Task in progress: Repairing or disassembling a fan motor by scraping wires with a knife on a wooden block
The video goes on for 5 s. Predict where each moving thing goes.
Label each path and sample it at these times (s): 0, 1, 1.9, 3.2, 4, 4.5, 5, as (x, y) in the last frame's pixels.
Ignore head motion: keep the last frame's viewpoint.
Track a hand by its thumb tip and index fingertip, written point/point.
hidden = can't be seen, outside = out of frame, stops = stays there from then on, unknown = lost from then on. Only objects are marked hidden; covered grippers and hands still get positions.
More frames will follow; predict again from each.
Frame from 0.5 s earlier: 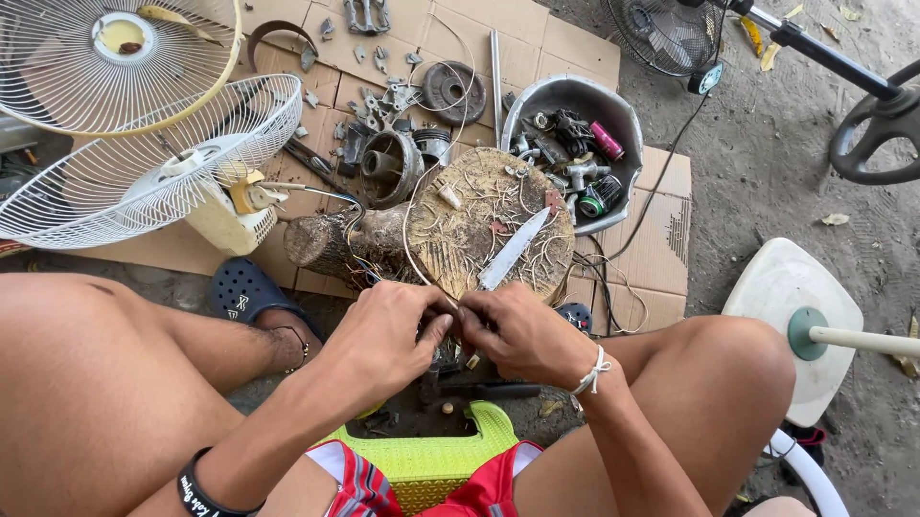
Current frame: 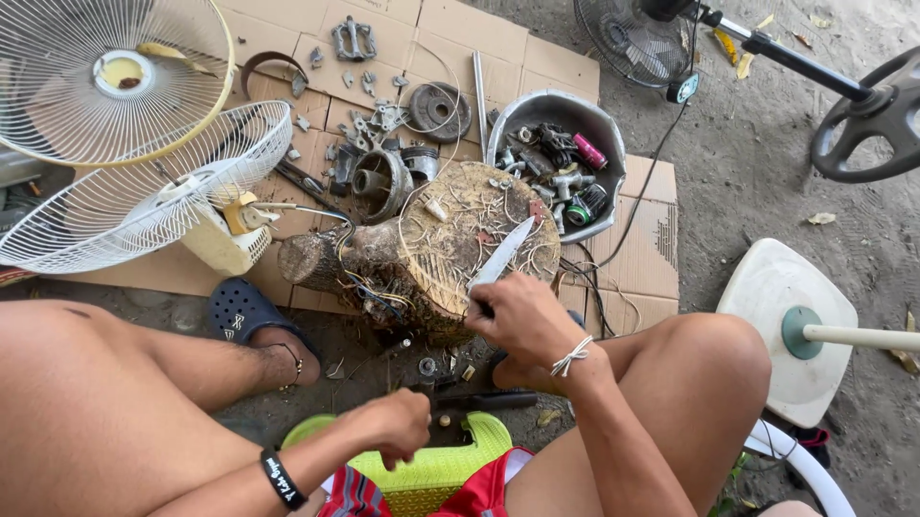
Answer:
thin white insulated wire: (401, 230) (397, 233) (388, 243) (404, 249) stops
left hand: (408, 434)/(409, 445) (439, 287)/(454, 303) (444, 289)/(445, 334) (357, 325)/(359, 351) (373, 300)/(380, 282) (437, 345)/(444, 324) (419, 329)/(432, 321)
right hand: (477, 311)/(487, 318) (455, 282)/(476, 304) (463, 283)/(479, 303) (615, 221)/(613, 237) (461, 306)/(457, 301) (482, 334)/(474, 327) (512, 323)/(495, 304)

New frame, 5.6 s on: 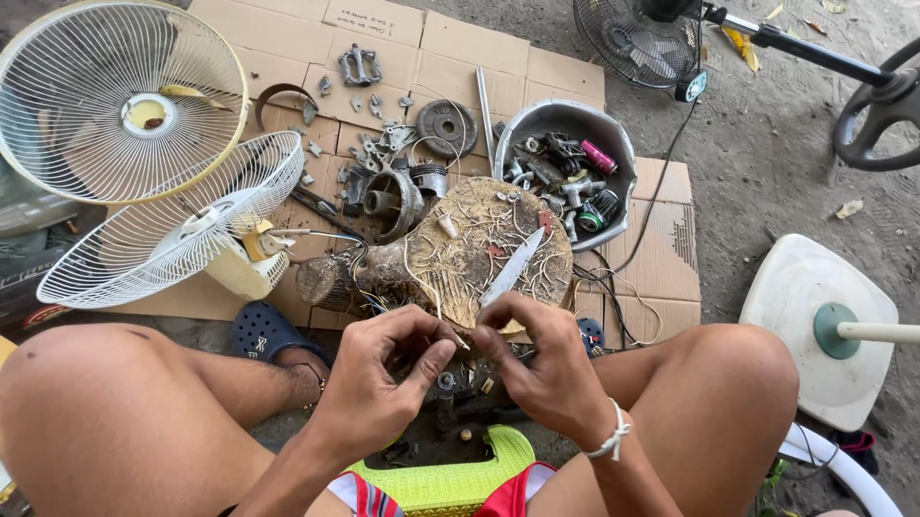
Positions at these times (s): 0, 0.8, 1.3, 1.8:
thin white insulated wire: (407, 258) (392, 264) (380, 267) (423, 265)
left hand: (450, 355)/(450, 353) (441, 343)/(451, 328) (347, 356)/(369, 322) (422, 337)/(448, 317)
right hand: (469, 334)/(479, 337) (462, 341)/(470, 342) (616, 207)/(609, 228) (458, 324)/(461, 283)

